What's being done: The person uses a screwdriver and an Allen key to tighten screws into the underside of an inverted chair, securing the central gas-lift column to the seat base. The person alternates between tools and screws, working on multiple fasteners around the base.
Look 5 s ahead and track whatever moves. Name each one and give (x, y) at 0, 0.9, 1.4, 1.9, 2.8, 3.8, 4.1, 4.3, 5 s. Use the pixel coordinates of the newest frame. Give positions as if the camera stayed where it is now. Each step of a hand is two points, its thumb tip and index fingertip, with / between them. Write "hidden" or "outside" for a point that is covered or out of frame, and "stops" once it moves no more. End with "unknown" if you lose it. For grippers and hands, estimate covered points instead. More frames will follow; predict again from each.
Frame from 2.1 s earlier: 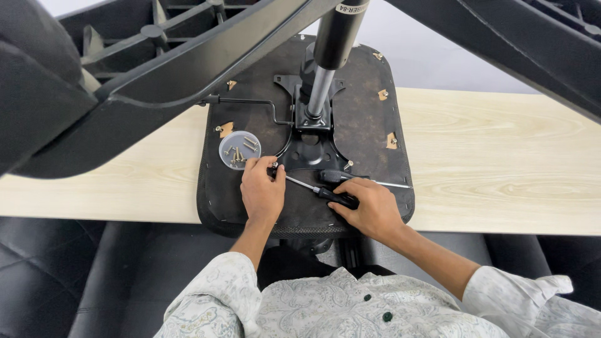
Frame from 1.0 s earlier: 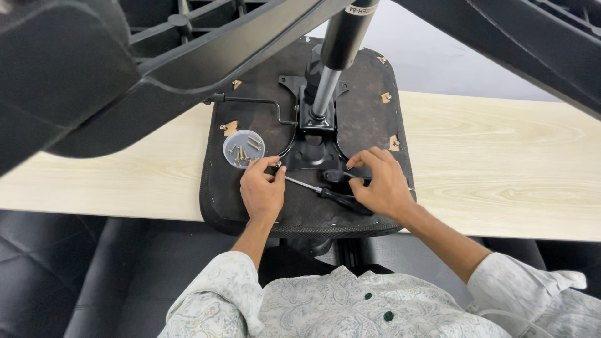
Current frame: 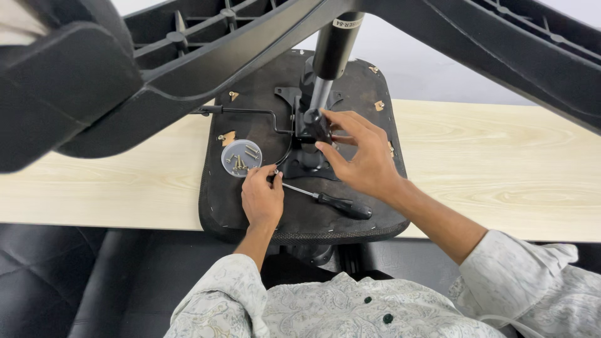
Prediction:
screwdriver with grey and black handle: (319, 133) (290, 136) (288, 143) (289, 143) (284, 141) (283, 146) (282, 143) (276, 142) (290, 144)
right hand: (322, 146)/(321, 111) (291, 140)/(300, 106) (292, 149)/(295, 108) (282, 146)/(288, 107) (272, 149)/(282, 109) (275, 155)/(275, 118) (264, 148)/(277, 127) (268, 151)/(279, 119) (282, 151)/(283, 126)

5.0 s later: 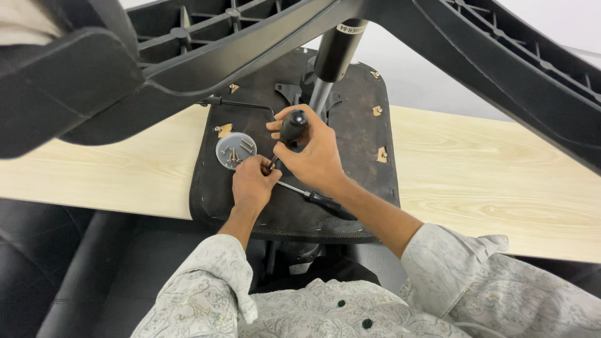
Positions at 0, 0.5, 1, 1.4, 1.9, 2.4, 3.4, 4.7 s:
screwdriver with grey and black handle: (286, 141) (286, 142) (328, 122) (291, 164) (289, 162) (291, 163) (326, 175) (327, 172)
metal screw: (271, 167) (271, 168) (270, 169) (270, 169) (270, 168) (271, 168) (284, 159) (253, 157)
left hand: (277, 173)/(270, 169) (278, 173)/(269, 170) (275, 172)/(271, 164) (277, 168)/(266, 167) (275, 163)/(268, 172) (274, 168)/(270, 161) (278, 156)/(273, 146) (253, 161)/(255, 161)
right hand: (278, 147)/(281, 122) (271, 146)/(287, 126) (308, 113)/(311, 108) (282, 173)/(282, 166) (277, 170)/(281, 164) (282, 174)/(281, 168) (293, 157)/(293, 156) (295, 148)/(297, 149)

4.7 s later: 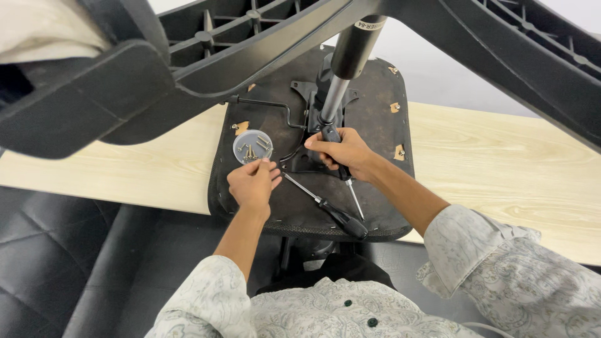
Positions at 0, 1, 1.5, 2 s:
screwdriver with grey and black handle: (342, 168) (332, 177) (354, 182) (354, 182)
left hand: (266, 159)/(269, 159) (290, 149)/(283, 147) (355, 178)/(352, 168) (354, 171)/(353, 170)
right hand: (308, 146)/(310, 147) (319, 187)/(319, 165) (363, 167)/(361, 166) (361, 169)/(358, 168)

